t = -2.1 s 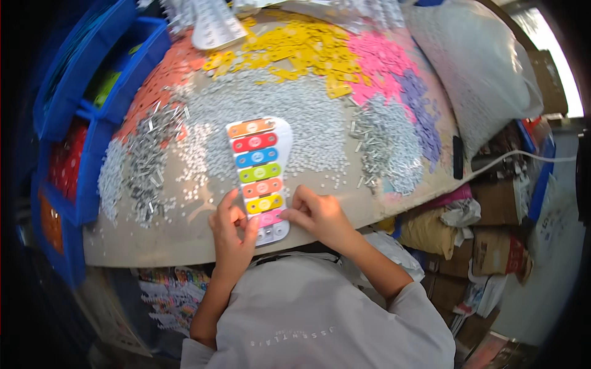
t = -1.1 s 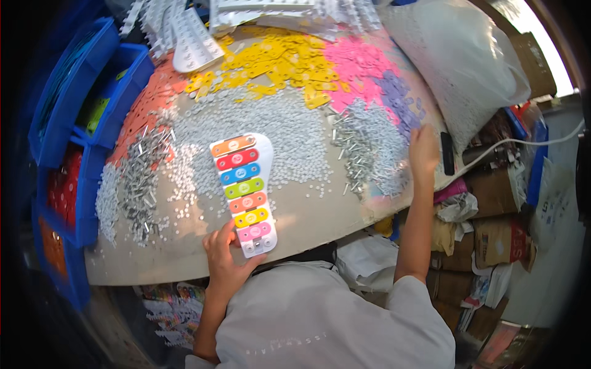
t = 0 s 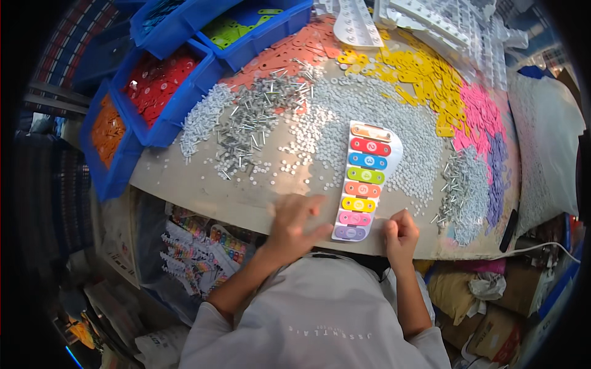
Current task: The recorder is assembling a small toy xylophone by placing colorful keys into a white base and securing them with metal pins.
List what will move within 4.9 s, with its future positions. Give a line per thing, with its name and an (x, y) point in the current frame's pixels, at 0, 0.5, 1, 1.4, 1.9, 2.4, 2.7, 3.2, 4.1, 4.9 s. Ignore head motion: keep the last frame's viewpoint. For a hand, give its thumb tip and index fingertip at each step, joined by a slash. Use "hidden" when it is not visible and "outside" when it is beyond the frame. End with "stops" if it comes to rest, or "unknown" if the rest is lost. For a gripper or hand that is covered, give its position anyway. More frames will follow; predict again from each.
left hand: (320, 219)/(318, 195) (197, 141)/(183, 126) (195, 132)/(193, 128) (184, 136)/(184, 132) (255, 172)/(251, 189) (290, 185)/(282, 182) (296, 185)/(292, 177) (299, 184)/(297, 177) (358, 121)/(358, 125) (365, 126)/(350, 131)
right hand: (377, 222)/(386, 229) (376, 223)/(383, 231) (439, 216)/(442, 216) (464, 225)/(469, 222) (469, 220)/(470, 221) (475, 219)/(477, 218) (469, 217)/(473, 213) (472, 208)/(475, 203) (392, 130)/(391, 135) (383, 134)/(392, 145)

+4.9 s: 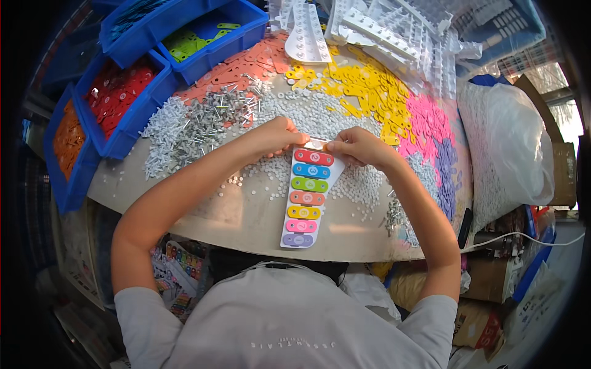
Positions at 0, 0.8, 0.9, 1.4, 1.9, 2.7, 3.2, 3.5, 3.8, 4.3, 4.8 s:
left hand: (309, 138)/(295, 143) (216, 102)/(218, 97) (187, 99)/(189, 95) (186, 104)/(185, 101) (230, 140)/(235, 140) (300, 152)/(302, 152) (310, 155)/(297, 148) (311, 155)/(301, 147) (291, 146)/(282, 135) (185, 104)/(186, 99) (185, 100)/(181, 96)
right hand: (327, 145)/(336, 155) (426, 172)/(430, 171) (433, 188)/(437, 184) (428, 196)/(430, 195) (430, 197)/(432, 195) (336, 159)/(333, 159) (327, 157)/(336, 157) (328, 159)/(337, 157) (361, 159)/(366, 153) (427, 201)/(430, 197) (428, 199)/(430, 200)

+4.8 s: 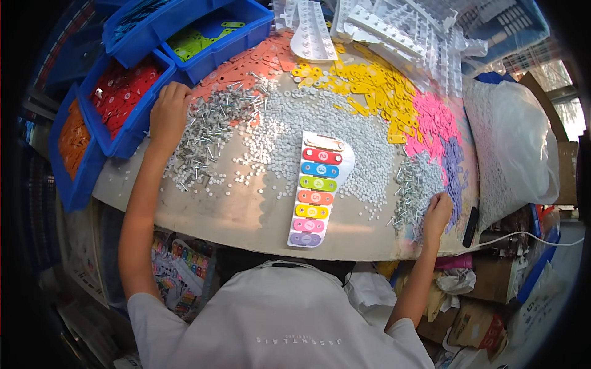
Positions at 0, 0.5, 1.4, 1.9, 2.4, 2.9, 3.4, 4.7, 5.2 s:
left hand: (191, 98)/(187, 95) (284, 159)/(285, 153) (314, 165)/(299, 150) (319, 165)/(308, 144) (267, 137)/(264, 129) (189, 106)/(189, 101) (192, 107)/(192, 103) (239, 136)/(242, 134) (305, 178)/(307, 180)
right hand: (435, 198)/(436, 199) (403, 181)/(401, 179) (337, 168)/(354, 155) (333, 169)/(345, 157) (392, 167)/(396, 161) (430, 199)/(433, 197) (437, 195)/(439, 198) (333, 187)/(343, 186) (333, 182)/(340, 191)

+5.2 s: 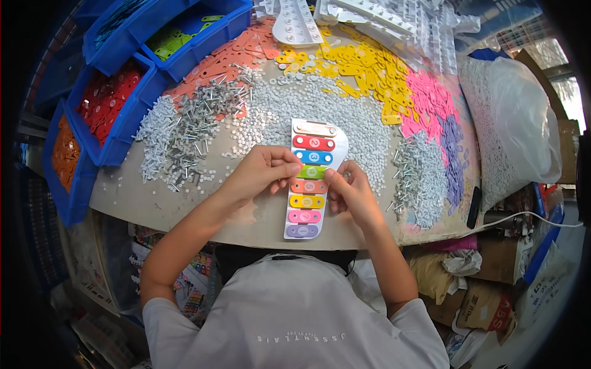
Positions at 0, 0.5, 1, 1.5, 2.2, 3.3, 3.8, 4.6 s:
left hand: (298, 167)/(300, 169) (307, 170)/(297, 156) (304, 169)/(299, 161) (249, 179)/(253, 179) (167, 131)/(165, 128) (284, 186)/(287, 182) (298, 180)/(290, 164) (302, 189)/(296, 166)
right hand: (327, 169)/(336, 178) (326, 170)/(326, 176) (327, 169)/(328, 175) (428, 175)/(435, 164) (440, 179)/(443, 179) (327, 189)/(325, 189) (320, 186)/(324, 196) (348, 182)/(345, 192)

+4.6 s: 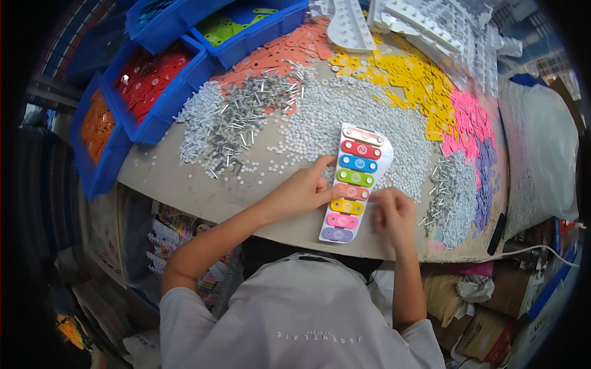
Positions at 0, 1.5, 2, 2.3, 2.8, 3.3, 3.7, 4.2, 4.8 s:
left hand: (342, 192)/(337, 168) (188, 133)/(184, 132) (264, 167)/(258, 164) (326, 208)/(329, 202) (331, 208)/(331, 196) (338, 205)/(329, 179) (336, 204)/(329, 179) (222, 149)/(222, 148) (203, 144)/(201, 143)
right hand: (386, 191)/(381, 201) (380, 208)/(385, 201) (358, 212)/(363, 209) (356, 212)/(364, 215) (355, 209)/(363, 212) (354, 209)/(357, 209) (354, 208)/(358, 209) (459, 203)/(466, 190) (457, 200)/(459, 195)

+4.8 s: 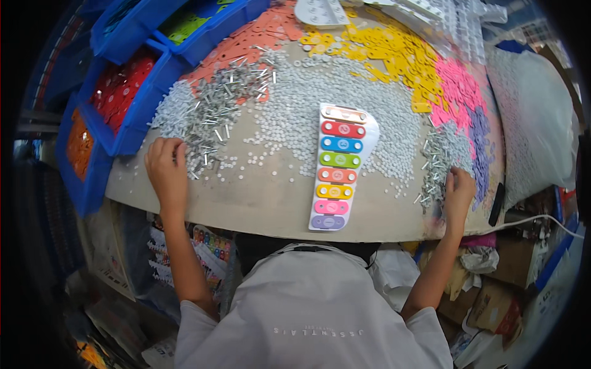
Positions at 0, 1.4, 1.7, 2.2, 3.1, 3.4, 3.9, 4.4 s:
left hand: (182, 146)/(180, 145) (322, 209)/(309, 178) (325, 208)/(317, 182) (323, 208)/(316, 183) (243, 169)/(242, 167) (172, 150)/(170, 146) (197, 156)/(199, 156) (309, 225)/(309, 222)
right hand: (453, 174)/(455, 169) (346, 211)/(354, 208) (340, 213)/(350, 212) (333, 207)/(339, 217) (441, 198)/(444, 198) (445, 198)/(445, 199) (388, 208)/(392, 204) (340, 226)/(346, 225)

